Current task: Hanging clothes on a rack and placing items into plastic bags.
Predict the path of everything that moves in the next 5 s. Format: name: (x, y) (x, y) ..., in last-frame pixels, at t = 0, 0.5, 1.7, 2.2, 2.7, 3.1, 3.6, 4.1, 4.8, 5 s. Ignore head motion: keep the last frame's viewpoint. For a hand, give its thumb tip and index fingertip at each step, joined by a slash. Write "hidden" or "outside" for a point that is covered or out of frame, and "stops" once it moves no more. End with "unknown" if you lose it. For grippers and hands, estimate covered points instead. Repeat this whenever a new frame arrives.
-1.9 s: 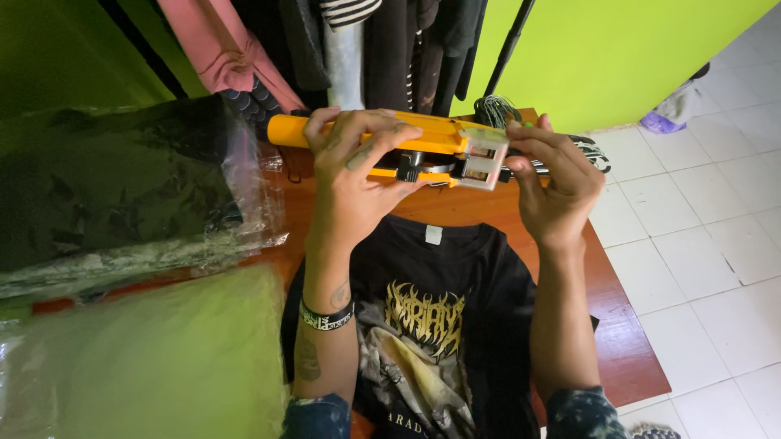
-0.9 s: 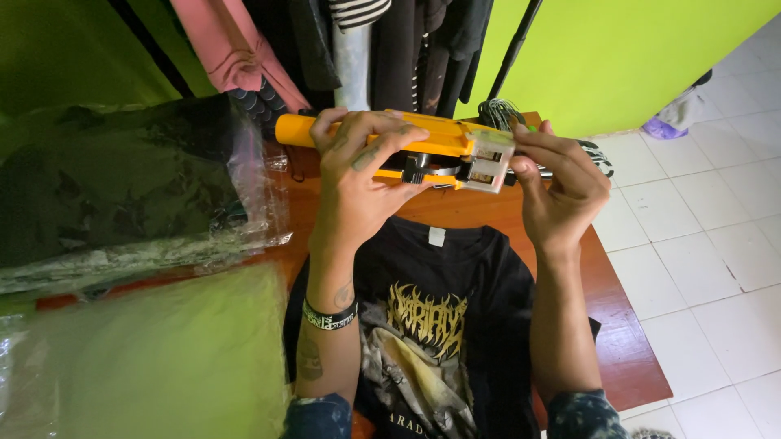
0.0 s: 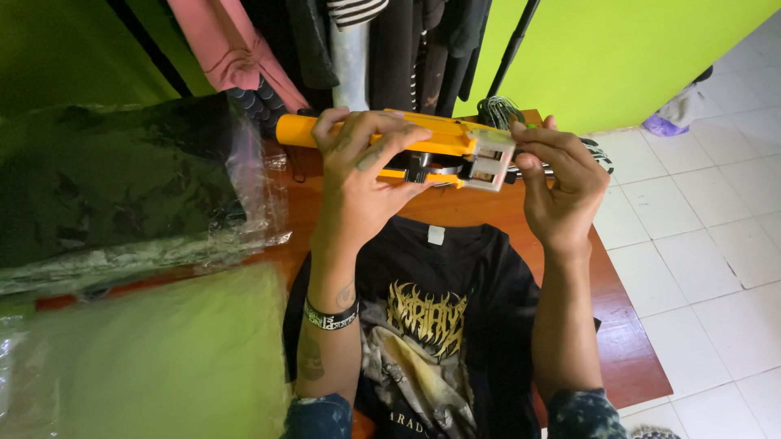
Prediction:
yellow price label gun: (415, 144) (411, 144) (424, 158) (388, 203) (368, 213) (370, 226) (368, 231) (370, 231) (383, 242) (386, 243)
black graphic T-shirt: (423, 334) (423, 334) (423, 334) (423, 334) (412, 352) (414, 358) stops
left hand: (436, 183)/(423, 134) (433, 182)/(419, 131) (419, 191)/(414, 115) (361, 250)/(355, 229) (357, 256)/(358, 254) (357, 268)/(361, 265) (355, 272)/(358, 269) (353, 273)/(355, 268) (359, 277)/(365, 251) (357, 276)/(363, 254)
right hand: (519, 147)/(518, 142) (509, 160)/(516, 145) (493, 189)/(508, 130) (474, 198)/(466, 186) (421, 244)/(422, 233) (431, 264)/(426, 239) (426, 269)/(426, 244) (426, 275)/(419, 246) (429, 287)/(419, 255) (431, 288)/(420, 256)

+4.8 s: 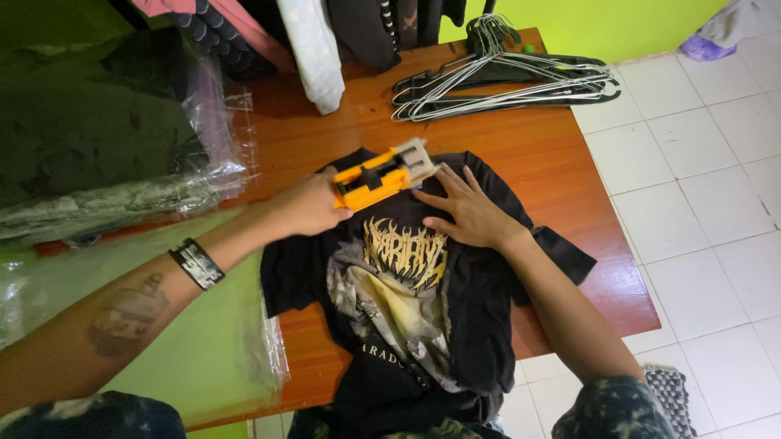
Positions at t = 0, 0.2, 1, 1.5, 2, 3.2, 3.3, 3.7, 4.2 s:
yellow price label gun: (376, 178) (379, 180) (378, 179) (386, 154) (548, 148) (582, 161) (609, 174) (610, 206) (613, 217)
black graphic T-shirt: (403, 283) (403, 283) (403, 283) (403, 283) (403, 283) (403, 283) (403, 283) (429, 288) (426, 282)
left hand: (352, 214)/(358, 189) (350, 213)/(357, 192) (352, 213)/(360, 192) (375, 208)/(377, 202) (539, 197)/(544, 195) (478, 189)/(485, 157) (487, 209)/(493, 173) (518, 248)/(529, 222) (483, 261)/(487, 251)
right hand: (424, 223)/(415, 192) (426, 224)/(416, 193) (425, 226)/(415, 194) (452, 205)/(445, 171) (575, 177)/(565, 170) (633, 188)/(598, 186) (666, 184)/(628, 173) (661, 209)/(634, 211) (652, 224)/(642, 232)

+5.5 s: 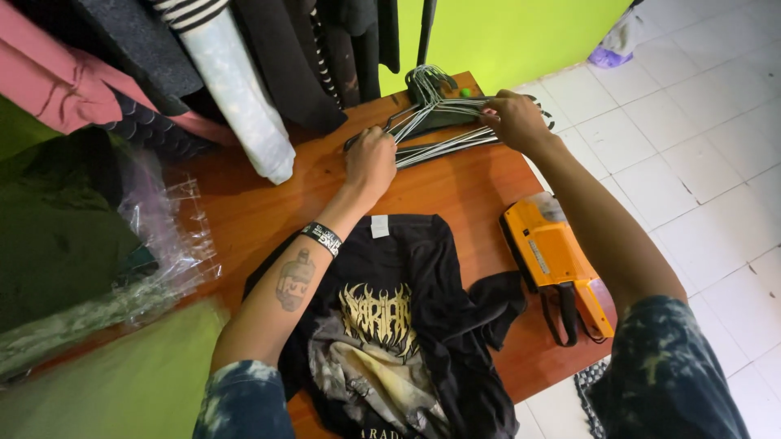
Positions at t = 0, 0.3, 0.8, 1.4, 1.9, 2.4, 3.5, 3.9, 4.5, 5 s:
black graphic T-shirt: (378, 344) (378, 344) (378, 344) (378, 344) (378, 344) (378, 344) (378, 344) (378, 344) (390, 304) (381, 322)
white wire hanger: (442, 126) (442, 128) (441, 127) (446, 124) (449, 126) (454, 120) (441, 135) (361, 167) (273, 195) (289, 191)
left hand: (393, 147)/(391, 150) (397, 148)/(393, 150) (396, 147)/(390, 143) (367, 131)/(377, 128) (372, 145)/(376, 143) (363, 152)/(366, 144) (386, 121)/(381, 117) (356, 114)/(368, 131) (292, 150)/(282, 168) (295, 145)/(289, 160)
right hand: (483, 118)/(484, 113) (482, 114)/(481, 114) (484, 109)/(480, 109) (482, 110)/(480, 111) (488, 105)/(487, 104) (503, 100)/(502, 99) (505, 111)/(504, 106) (436, 143)/(429, 134) (429, 200)/(439, 190) (435, 193)/(427, 186)

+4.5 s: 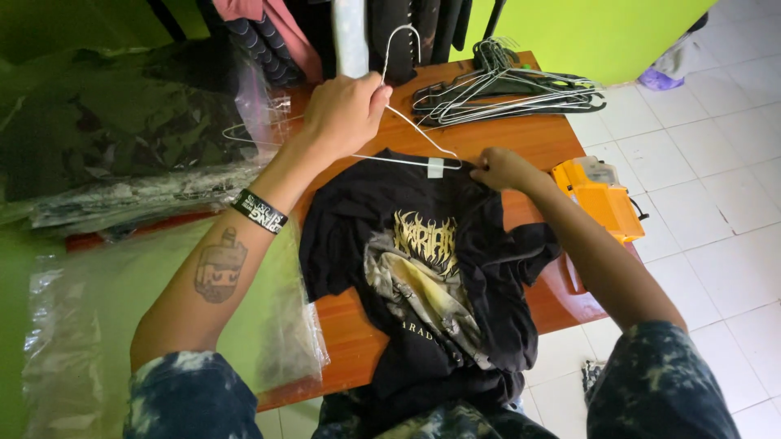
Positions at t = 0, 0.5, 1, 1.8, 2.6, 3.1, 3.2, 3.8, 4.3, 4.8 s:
black graphic T-shirt: (422, 268) (425, 267) (424, 264) (428, 263) (435, 262) (454, 228) (454, 222) (457, 201) (455, 195) (454, 204)
white wire hanger: (362, 128) (377, 125) (421, 139) (443, 146) (497, 140) (518, 92) (518, 86) (522, 78) (504, 85) (499, 94)
left hand: (389, 89)/(374, 105) (394, 84)/(382, 99) (441, 99)/(431, 115) (463, 128)/(455, 129) (415, 170)/(417, 152) (397, 145)/(394, 135) (396, 132)/(391, 119) (391, 103)/(385, 104) (394, 65)/(390, 64) (405, 105)/(403, 93)
right hand: (474, 177)/(483, 170) (494, 156)/(487, 150) (463, 170)/(439, 137) (469, 163)/(477, 156) (501, 148)/(505, 139) (525, 100)/(529, 93) (530, 94)/(537, 91) (535, 81)/(538, 79) (518, 85)/(516, 75) (511, 102)/(523, 99)

